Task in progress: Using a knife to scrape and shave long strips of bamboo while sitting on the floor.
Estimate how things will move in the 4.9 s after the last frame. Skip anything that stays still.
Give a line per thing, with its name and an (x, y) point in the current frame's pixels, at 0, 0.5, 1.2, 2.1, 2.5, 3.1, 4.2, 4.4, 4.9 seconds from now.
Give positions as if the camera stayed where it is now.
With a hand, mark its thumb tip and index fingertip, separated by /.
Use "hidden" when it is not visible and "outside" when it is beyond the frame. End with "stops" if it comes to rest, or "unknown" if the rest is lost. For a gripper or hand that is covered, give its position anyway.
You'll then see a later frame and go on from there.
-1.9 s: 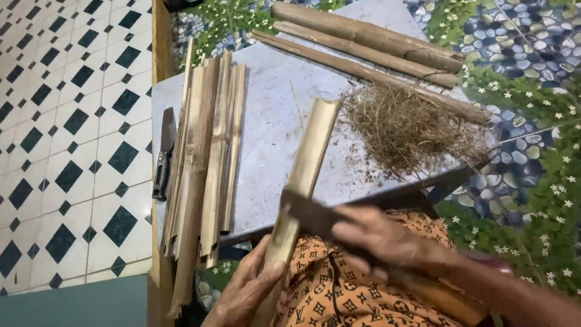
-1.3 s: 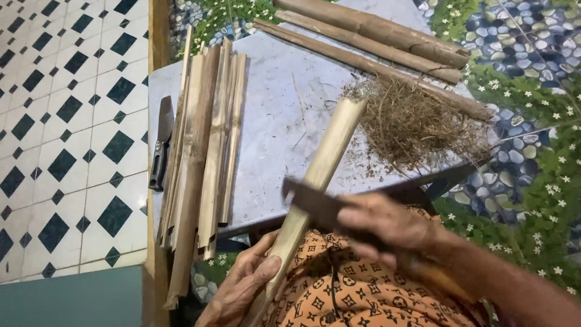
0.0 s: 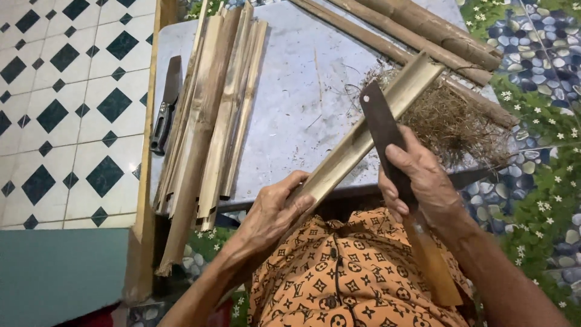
split bamboo strip: (331, 173) (341, 165) (325, 153) (351, 146) (350, 146) (353, 138) (357, 138) (362, 142) (358, 144)
large knife with orange wooden handle: (406, 193) (428, 191) (421, 199) (398, 245) (391, 247) (396, 239) (392, 244) (395, 230) (395, 244)
left hand: (313, 198)/(321, 185) (299, 229)/(320, 197) (304, 211)/(313, 175) (308, 215)/(313, 208) (304, 211)/(315, 191) (304, 211)/(308, 203) (308, 216)/(320, 185) (316, 214)/(324, 179) (306, 222)/(315, 204)
right hand: (393, 145)/(379, 124) (410, 138)/(399, 117) (381, 171)/(370, 152) (355, 205)/(331, 196) (352, 200)/(331, 191) (355, 199)/(330, 190) (349, 201)/(326, 194) (356, 190)/(332, 181) (349, 199)/(325, 186)

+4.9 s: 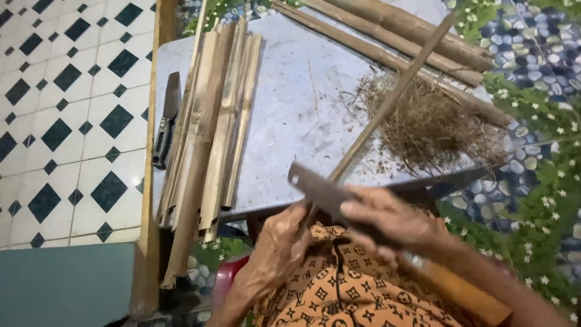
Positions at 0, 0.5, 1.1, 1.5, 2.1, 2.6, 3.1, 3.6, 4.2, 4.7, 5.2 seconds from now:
split bamboo strip: (355, 151) (339, 167) (320, 195) (291, 171) (356, 134) (377, 121) (380, 127) (345, 154) (303, 167) (318, 193) (320, 162)
large knife with orange wooden handle: (395, 247) (401, 236) (443, 196) (425, 205) (416, 216) (425, 215) (397, 246) (438, 215) (388, 242) (421, 208) (436, 192)
left hand: (307, 230)/(316, 211) (278, 255)/(290, 218) (261, 285)/(262, 253) (265, 246)/(265, 209) (295, 220)/(302, 173) (296, 219)/(303, 172) (291, 225)/(300, 192) (262, 247)/(269, 215) (260, 261)/(272, 252) (252, 283)/(265, 266) (250, 266)/(251, 230)
right hand: (348, 205)/(324, 193) (360, 195)/(340, 193) (408, 145)/(386, 130) (397, 153)/(378, 141) (392, 170)/(369, 140) (402, 163)/(381, 133) (362, 200)/(341, 188) (406, 163)/(381, 152) (353, 200)/(329, 188) (394, 161)/(371, 151) (424, 141)/(403, 129)

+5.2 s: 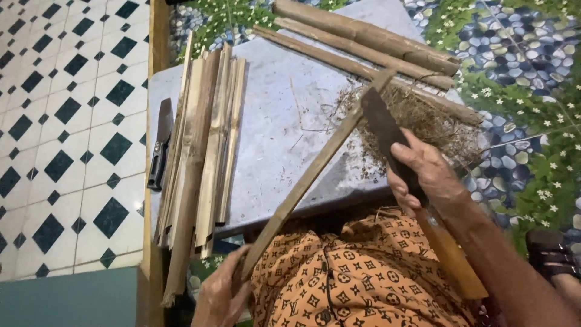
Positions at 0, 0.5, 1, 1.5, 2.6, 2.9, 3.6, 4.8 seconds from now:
split bamboo strip: (310, 175) (361, 159) (347, 149) (343, 138) (326, 153) (319, 152) (315, 136) (320, 149)
large knife with orange wooden handle: (418, 195) (418, 191) (385, 231) (379, 236) (380, 242) (418, 182) (388, 184) (408, 176)
left hand: (250, 283)/(248, 247) (275, 272)/(266, 234) (288, 261)/(273, 232) (291, 258)/(278, 229) (282, 246)/(268, 226) (285, 248)/(268, 228) (287, 245)/(273, 224) (290, 250)/(277, 226)
right hand: (400, 147)/(382, 138) (399, 147)/(392, 148) (352, 193)/(337, 183) (343, 203)/(329, 199) (343, 205)/(331, 202) (422, 133)/(410, 124) (422, 178)/(380, 166) (425, 176)/(393, 158)

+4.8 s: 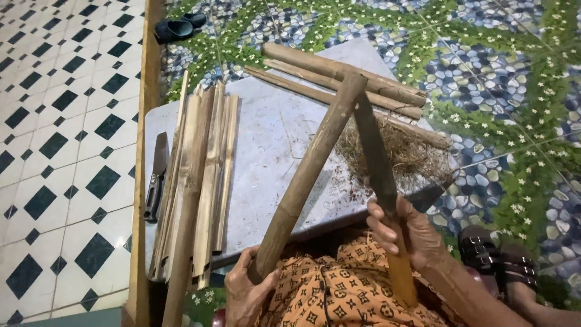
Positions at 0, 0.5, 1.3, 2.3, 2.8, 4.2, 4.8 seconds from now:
split bamboo strip: (305, 175) (309, 185) (310, 182) (329, 182) (325, 181) (324, 174) (322, 175)
large knife with orange wooden handle: (386, 200) (372, 213) (389, 210) (397, 149) (342, 215) (384, 153) (329, 217)
left hand: (279, 276)/(265, 253) (282, 282)/(269, 258) (280, 279)/(267, 256) (271, 261)/(260, 250) (267, 258)/(256, 245) (248, 250)/(242, 241) (256, 249)/(248, 239)
right hand: (401, 199)/(371, 183) (386, 210)/(372, 200) (388, 199)/(379, 195) (393, 146)/(383, 127) (341, 204)/(328, 197) (381, 152)/(373, 144) (328, 216)/(319, 210)

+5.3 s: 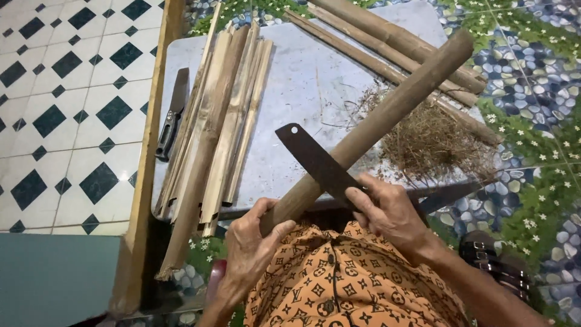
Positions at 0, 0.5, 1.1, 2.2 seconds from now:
split bamboo strip: (363, 136) (366, 127) (312, 139) (318, 149)
large knife with orange wooden handle: (350, 191) (368, 176) (351, 191) (345, 203)
left hand: (293, 220)/(280, 208) (298, 227)/(290, 216) (290, 232)/(291, 204) (302, 246)/(294, 200)
right hand: (356, 189)/(345, 183) (366, 178)/(360, 182) (342, 198)/(334, 170) (338, 205)/(329, 181)

